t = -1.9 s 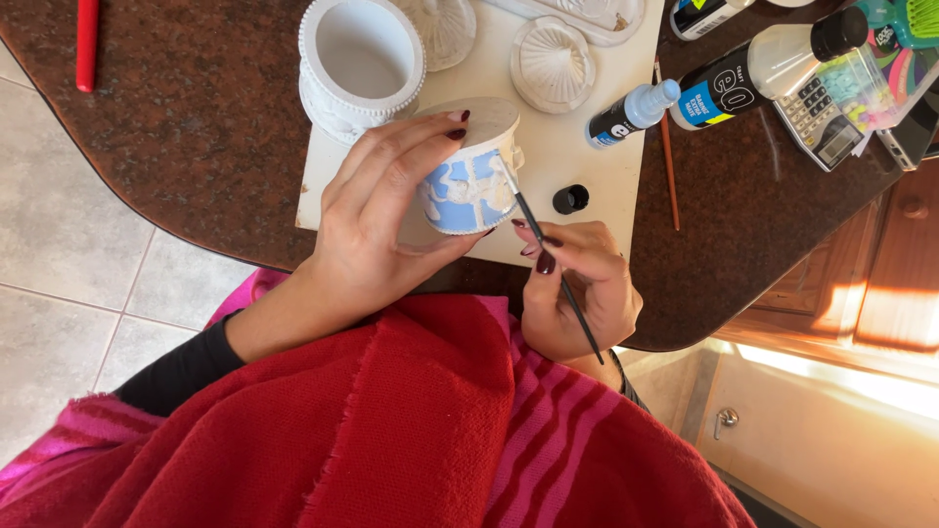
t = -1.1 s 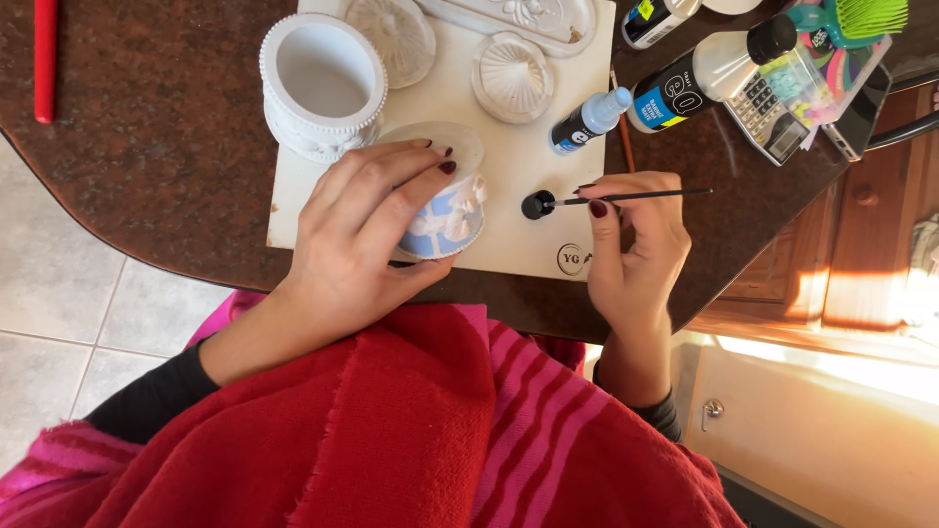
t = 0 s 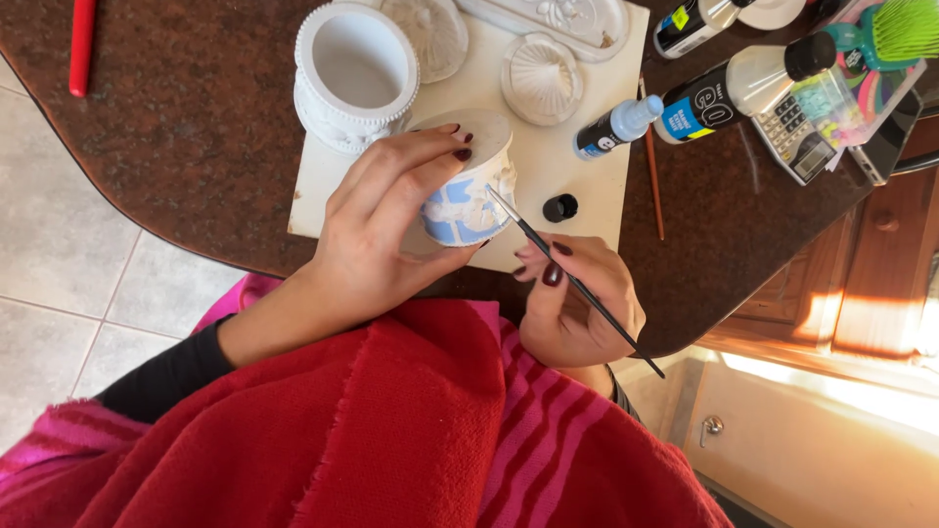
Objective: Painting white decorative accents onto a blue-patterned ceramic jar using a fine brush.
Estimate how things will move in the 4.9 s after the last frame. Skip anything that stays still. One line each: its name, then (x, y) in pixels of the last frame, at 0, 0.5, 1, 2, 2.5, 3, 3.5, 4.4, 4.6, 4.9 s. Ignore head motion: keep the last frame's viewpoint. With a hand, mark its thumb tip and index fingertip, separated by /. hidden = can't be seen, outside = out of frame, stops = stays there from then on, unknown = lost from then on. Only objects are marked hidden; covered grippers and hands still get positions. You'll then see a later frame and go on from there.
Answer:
fine black-handled paintbrush: (575, 282) (553, 278) (554, 278) (572, 264) (577, 262) (582, 259) (583, 261) (564, 291) (562, 293) (556, 293)
right hand: (554, 259)/(561, 244) (534, 254)/(542, 239) (534, 253)/(540, 238) (550, 250)/(559, 232) (557, 245)/(564, 228) (562, 240)/(567, 222) (567, 245)/(572, 228) (542, 258)/(558, 251) (540, 257)/(554, 252) (534, 258)/(548, 253)

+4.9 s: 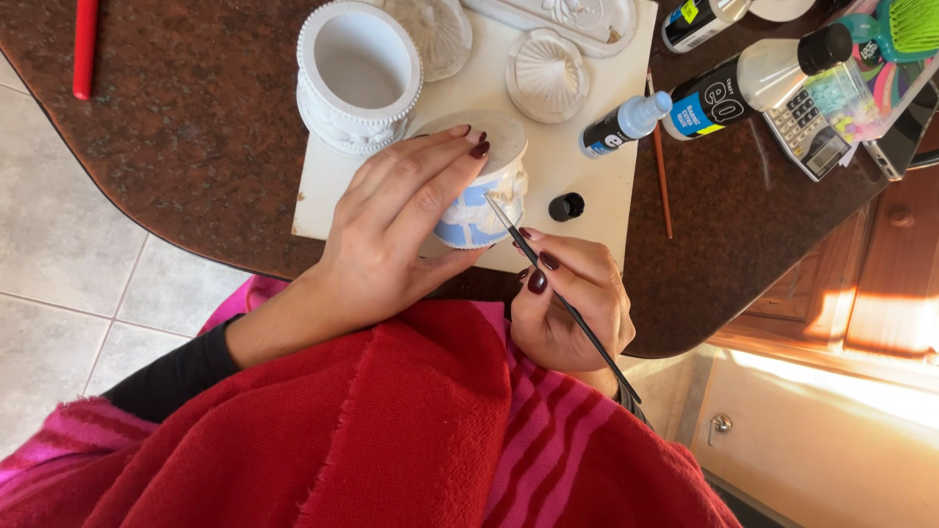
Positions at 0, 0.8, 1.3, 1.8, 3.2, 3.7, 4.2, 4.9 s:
blue and white embossed ceramic jar: (477, 180) (479, 179) (475, 184) (473, 186) (481, 222) (508, 242) (602, 173) (469, 127)
fine black-handled paintbrush: (563, 299) (568, 317) (708, 196) (651, 166) (587, 195) (608, 267) (669, 249) (564, 263)
left hand: (481, 243)/(478, 157) (486, 242)/(484, 158) (476, 243)/(473, 163) (476, 244)/(472, 165) (474, 274)/(477, 176) (474, 325)/(493, 122) (529, 313)/(510, 213) (499, 239)/(442, 77)
right hand: (541, 264)/(555, 258) (539, 269)/(553, 272) (647, 187)/(654, 173) (548, 187)/(557, 173) (555, 287)/(571, 159) (497, 319)/(599, 227) (546, 259)/(677, 211) (500, 266)/(569, 226)

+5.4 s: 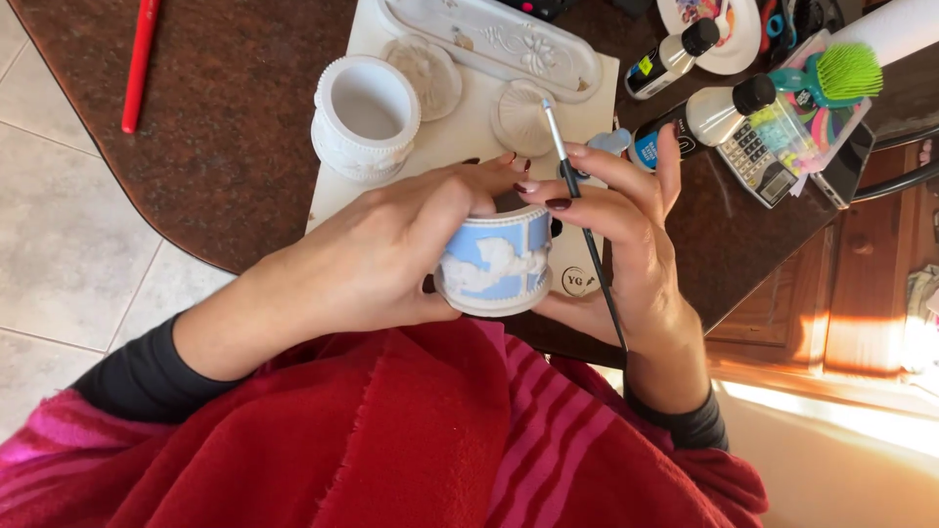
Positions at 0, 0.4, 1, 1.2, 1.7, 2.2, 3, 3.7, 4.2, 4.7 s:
blue and white embossed ceramic jar: (494, 252) (475, 208) stops
fine black-handled paintbrush: (587, 232) (709, 228) (631, 214) (627, 217) (600, 312) (554, 327) stops
left hand: (490, 301)/(488, 210) (469, 263)/(468, 178) (461, 256)/(474, 183) (465, 255)/(473, 182) (466, 251)/(462, 169) (474, 253)/(470, 171) stops
right hand: (504, 276)/(564, 210) (673, 229)/(694, 199) (591, 209)/(582, 211) (594, 214)/(581, 213) (564, 274)/(580, 273) (524, 282)/(534, 288) stops

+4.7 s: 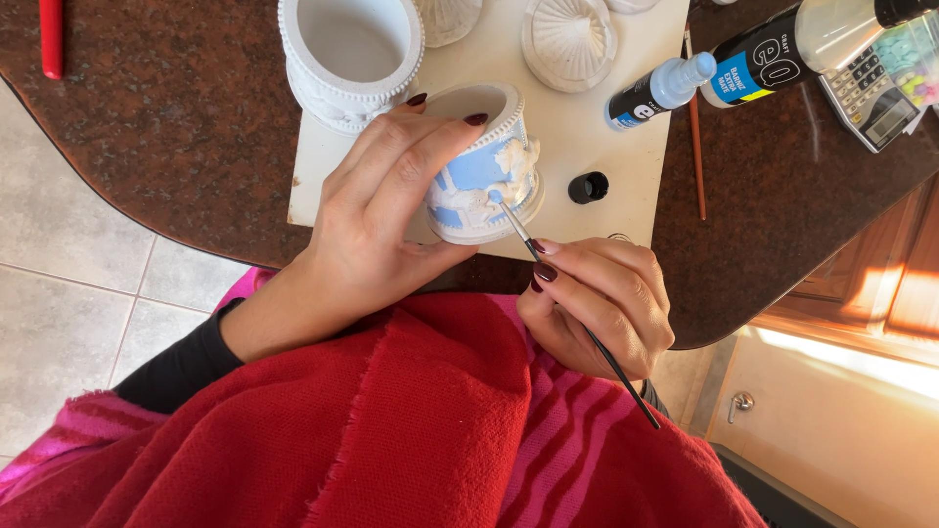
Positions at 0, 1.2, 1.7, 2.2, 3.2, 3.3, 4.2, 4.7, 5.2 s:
fine black-handled paintbrush: (580, 315) (585, 319) (589, 320) (594, 323) (601, 317) (638, 322) (599, 315) stops
left hand: (476, 223)/(472, 131) (477, 226)/(473, 134) (474, 226)/(473, 133) (473, 230)/(473, 129) (472, 230)/(467, 130) (466, 237)/(459, 130) (467, 250)/(457, 153) (468, 248)/(457, 152) (473, 237)/(459, 148)
right hand: (543, 257)/(552, 266) (549, 260)/(556, 272) (552, 262)/(559, 271) (554, 262)/(560, 271) (565, 258)/(577, 268) (592, 264)/(610, 277) (562, 260)/(578, 269) stops

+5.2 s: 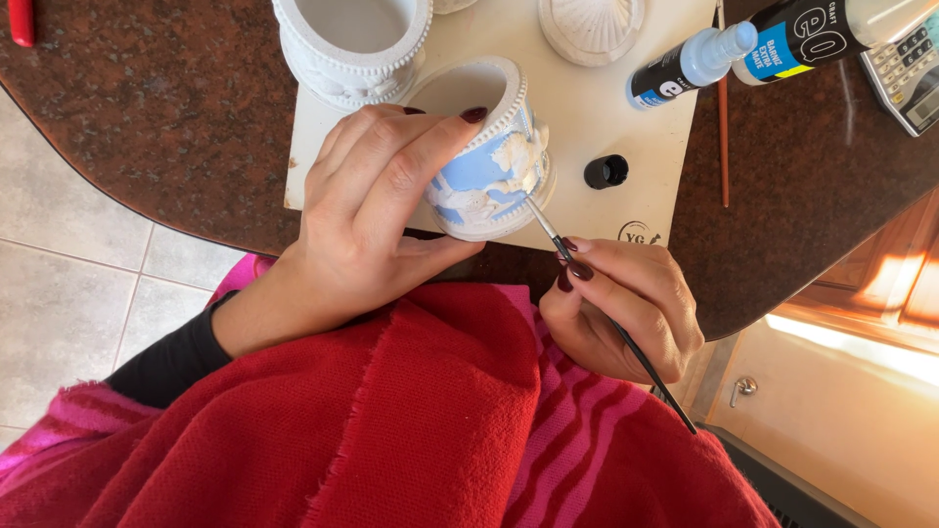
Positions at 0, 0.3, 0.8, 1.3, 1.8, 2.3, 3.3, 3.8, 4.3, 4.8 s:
fine black-handled paintbrush: (610, 314) (610, 303) (604, 304) (601, 307) (604, 309) (606, 319) (655, 259) stops
right hand: (571, 252)/(587, 263) (575, 244)/(590, 254) (569, 248)/(582, 258) (567, 248)/(579, 258) (566, 251)/(582, 262) (562, 256)/(580, 268) (590, 228)/(614, 224) (584, 226)/(605, 225) (585, 224)/(606, 223) (580, 226)/(598, 225)

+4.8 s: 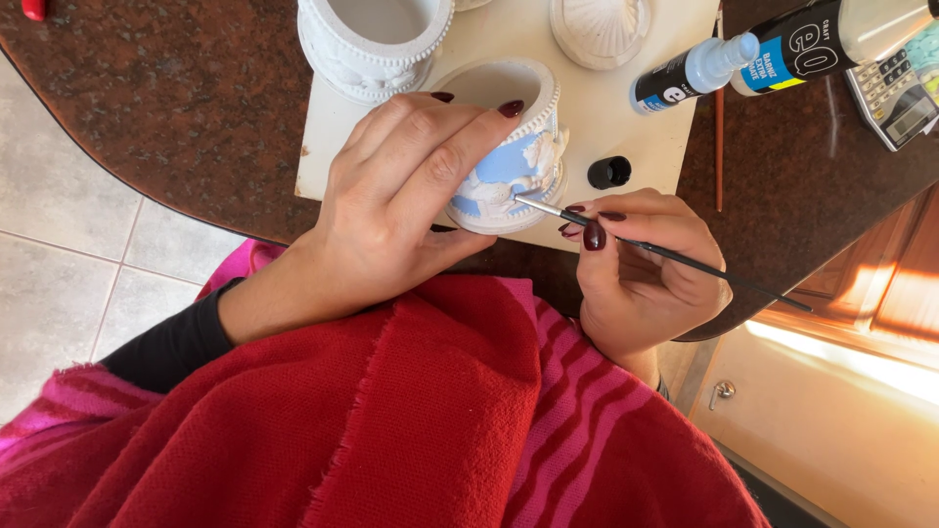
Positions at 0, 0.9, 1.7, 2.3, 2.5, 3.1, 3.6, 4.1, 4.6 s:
fine black-handled paintbrush: (663, 252) (661, 253) (659, 263) (657, 274) (689, 271) (642, 285) (657, 283) (681, 271) (700, 245)
right hand: (595, 219)/(613, 218) (597, 218)/(620, 216) (596, 226)/(618, 225) (596, 228)/(616, 230) (627, 230)/(648, 232) (587, 232)/(610, 235) (603, 233)/(627, 236) (610, 228)/(639, 228) (662, 231)/(667, 214)

